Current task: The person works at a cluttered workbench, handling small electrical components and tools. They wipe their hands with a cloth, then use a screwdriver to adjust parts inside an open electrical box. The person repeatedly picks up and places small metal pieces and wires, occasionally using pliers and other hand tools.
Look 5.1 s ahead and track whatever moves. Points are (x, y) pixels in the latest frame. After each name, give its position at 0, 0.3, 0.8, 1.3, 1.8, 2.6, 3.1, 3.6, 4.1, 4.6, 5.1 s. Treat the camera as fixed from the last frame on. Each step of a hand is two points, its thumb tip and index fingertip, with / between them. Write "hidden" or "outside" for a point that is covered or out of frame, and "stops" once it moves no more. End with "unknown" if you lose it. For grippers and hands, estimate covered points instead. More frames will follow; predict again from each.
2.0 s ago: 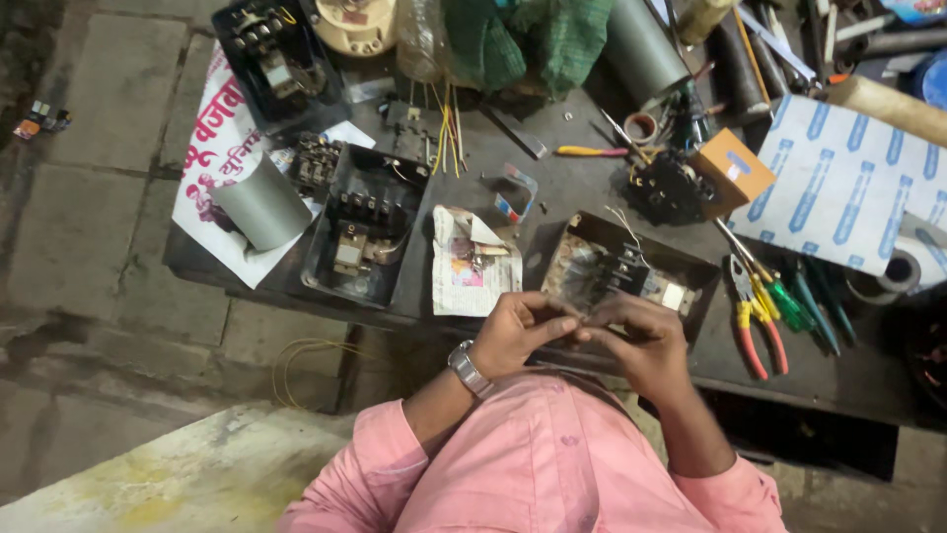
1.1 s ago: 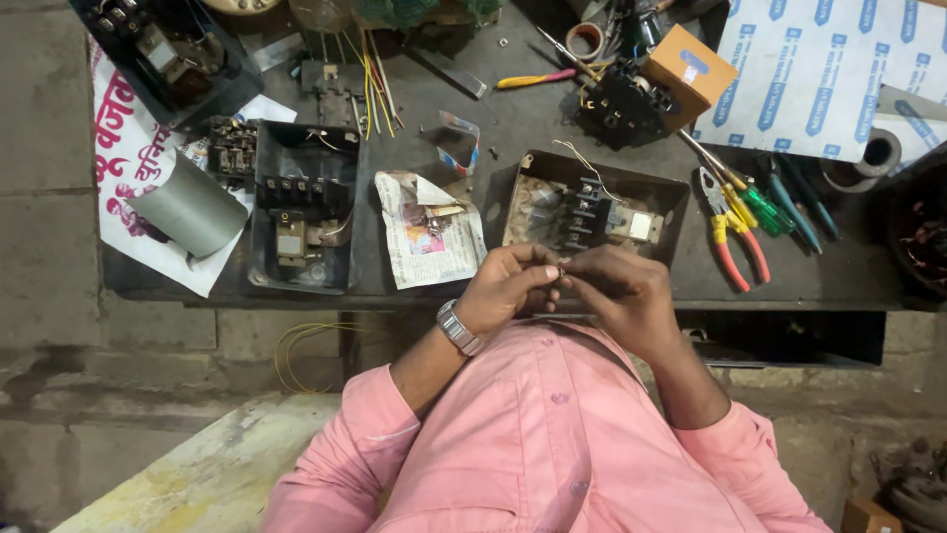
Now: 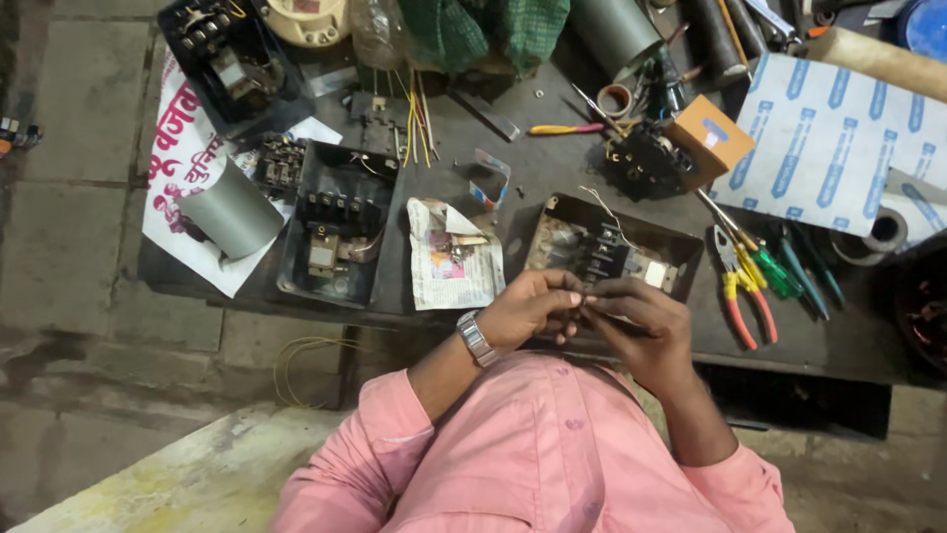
small metal screw: (583, 299) (582, 297) (609, 282) (605, 276) (609, 274) hidden hidden hidden hidden hidden hidden
left hand: (576, 298)/(581, 301) (575, 295)/(581, 298) (569, 287)/(569, 277) (565, 286)/(566, 275) (566, 289)/(566, 279) (570, 286)/(569, 276) (557, 278)/(556, 269) (424, 245)/(422, 239) (454, 258)/(455, 244) (460, 256)/(457, 247) (485, 255)/(489, 248)
right hand: (590, 314)/(592, 301) (592, 314)/(592, 303) (614, 293)/(622, 290) (609, 290)/(612, 283) (613, 290)/(612, 280) (607, 276)/(622, 271) (611, 274)/(628, 266) stops

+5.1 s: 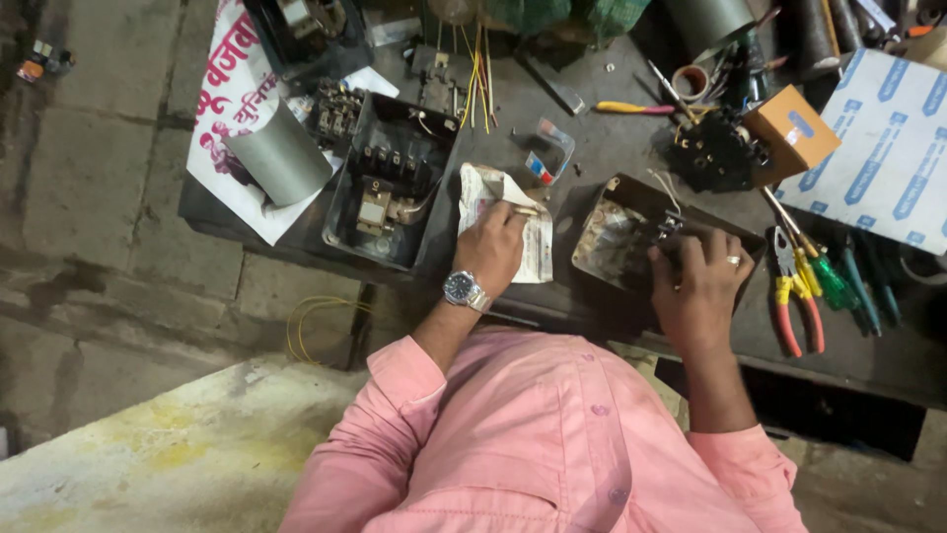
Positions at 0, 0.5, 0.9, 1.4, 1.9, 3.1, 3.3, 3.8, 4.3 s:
small metal screw: hidden hidden hidden hidden hidden (503, 244) (504, 238) (519, 244) (530, 245)
left hand: (518, 229)/(522, 223) (519, 237)/(521, 231) (514, 237)/(520, 228) (522, 231)/(525, 224) (515, 229)/(512, 224) (525, 239)/(528, 236) (527, 238)/(530, 234) (531, 241)/(534, 236) (537, 245)/(540, 239)

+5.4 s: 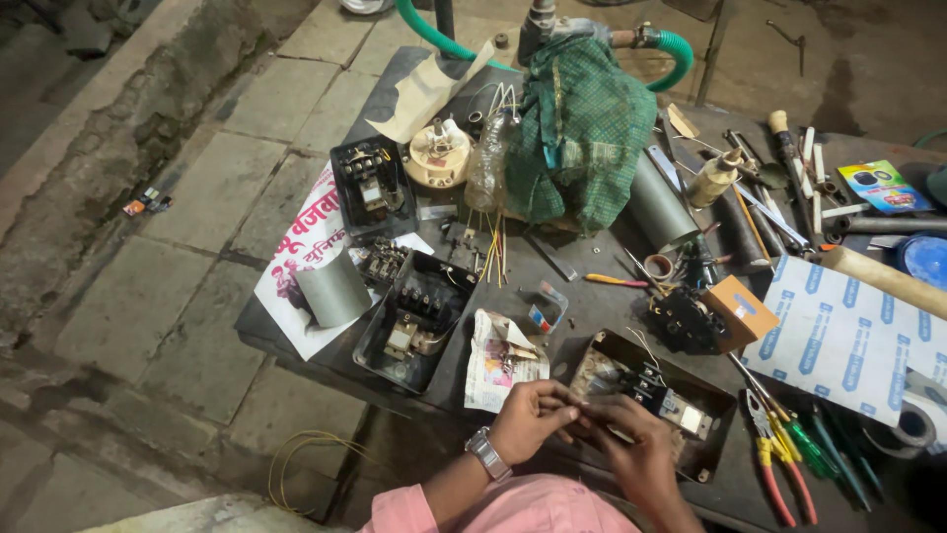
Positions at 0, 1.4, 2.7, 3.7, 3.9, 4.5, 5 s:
small metal screw: (579, 409) (585, 409) (579, 415) (587, 422) (590, 430) (591, 438) (611, 422)
left hand: (575, 411)/(579, 402) (579, 416)/(576, 406) (572, 419)/(574, 409) (578, 421)/(580, 419) (579, 430)/(580, 426) (580, 442)/(577, 425) (594, 422)/(591, 402)
right hand: (588, 427)/(586, 407) (589, 412)/(585, 402) (584, 420)/(582, 413) (596, 428)/(599, 416) (596, 440)/(601, 426) (600, 449)/(604, 431) (613, 431)/(619, 416)

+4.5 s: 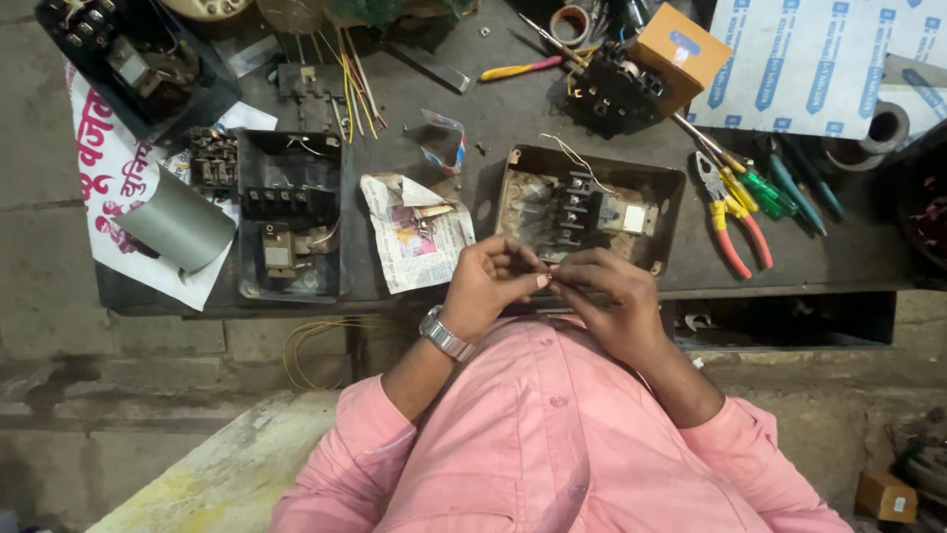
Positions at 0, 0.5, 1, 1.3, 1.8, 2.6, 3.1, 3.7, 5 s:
small metal screw: (549, 275) (566, 252) (572, 233) (575, 235) (579, 229) hidden hidden hidden hidden
left hand: (541, 279)/(533, 262) (551, 252)/(542, 231) (547, 244)/(544, 228) (546, 245)/(544, 229) (545, 245)/(544, 230) (464, 225)/(461, 215) (423, 243)/(419, 233) (427, 238)/(418, 233) (548, 238)/(555, 231)
right hand: (559, 288)/(558, 268) (571, 260)/(573, 242) (575, 248)/(577, 230) (577, 247)/(580, 232) (579, 251)/(578, 235) (580, 242)/(596, 247) (577, 240)/(594, 242) (573, 238)/(590, 240) (579, 242)/(587, 233)

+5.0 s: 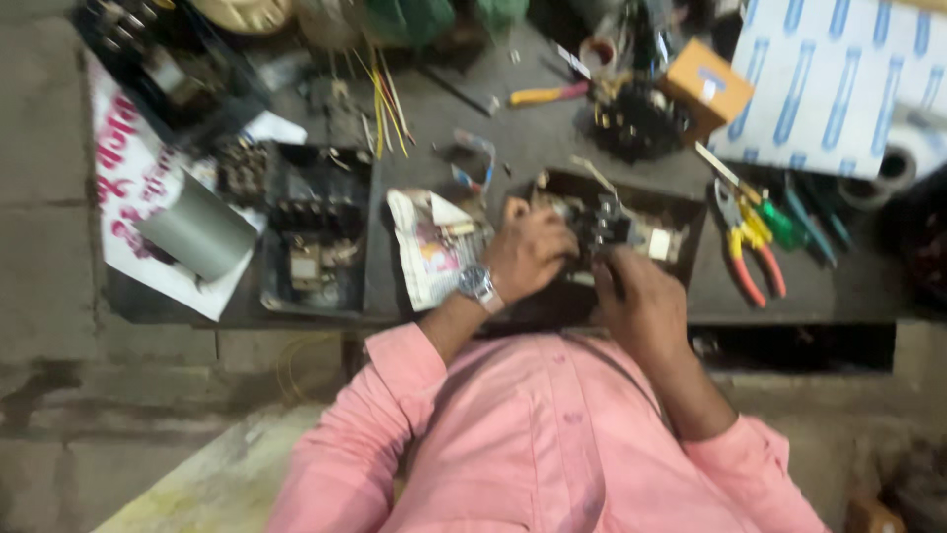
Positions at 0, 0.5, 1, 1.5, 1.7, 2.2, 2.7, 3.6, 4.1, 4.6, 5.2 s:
left hand: (563, 261)/(570, 254) (560, 264)/(567, 256) (561, 265)/(566, 256) (559, 264)/(566, 258) (561, 265)/(566, 258) (564, 264)/(567, 256) (567, 257)/(570, 242) (556, 237)/(553, 240) (559, 254)/(562, 253) (558, 262)/(563, 254) (548, 270)/(557, 260)
right hand: (596, 266)/(604, 257) (596, 265)/(607, 259) (587, 264)/(605, 263) (593, 269)/(603, 258) (592, 263)/(605, 259) (590, 263)/(607, 260) (595, 265)/(612, 261) (614, 274)/(623, 266) (608, 271)/(611, 260) (610, 275)/(618, 263) (617, 279)/(621, 268)

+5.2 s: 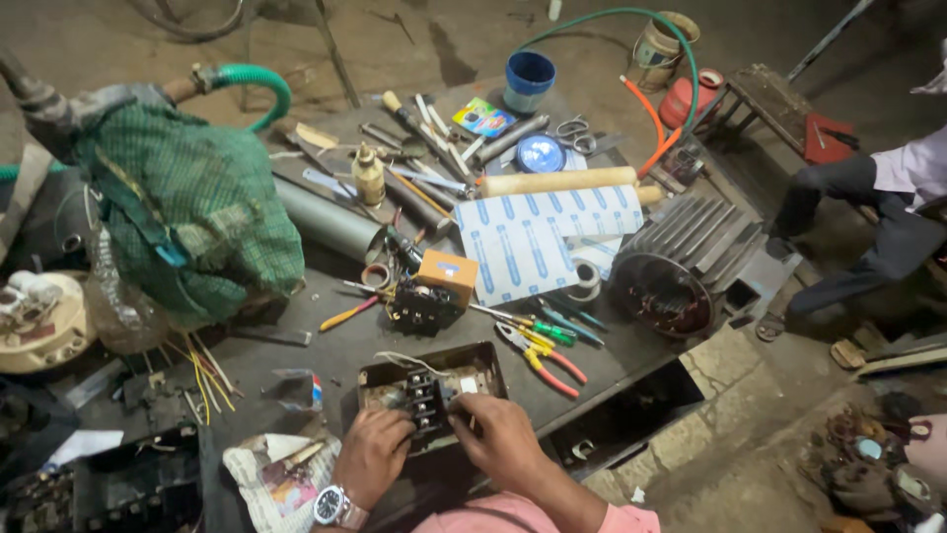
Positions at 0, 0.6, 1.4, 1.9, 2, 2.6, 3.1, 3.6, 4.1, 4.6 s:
green-handled screwdriver: (530, 323) (530, 323) (530, 323) (530, 323) (518, 342) (532, 418) (315, 522) (293, 532) outside (292, 531)
left hand: (407, 443)/(410, 430) (405, 449)/(410, 430) (408, 465)/(408, 453) (407, 463)/(407, 455) (406, 463)/(404, 452) (406, 471)/(394, 445) (404, 469)/(396, 436) (398, 468)/(394, 444) stops
right hand: (453, 422)/(453, 412) (459, 424)/(464, 414) (564, 356)/(569, 343) (563, 357)/(569, 339) (564, 358)/(571, 340) (648, 408)/(614, 399) (451, 464)/(455, 437) (431, 463)/(419, 449) (420, 462)/(400, 451) (433, 456)/(412, 450)

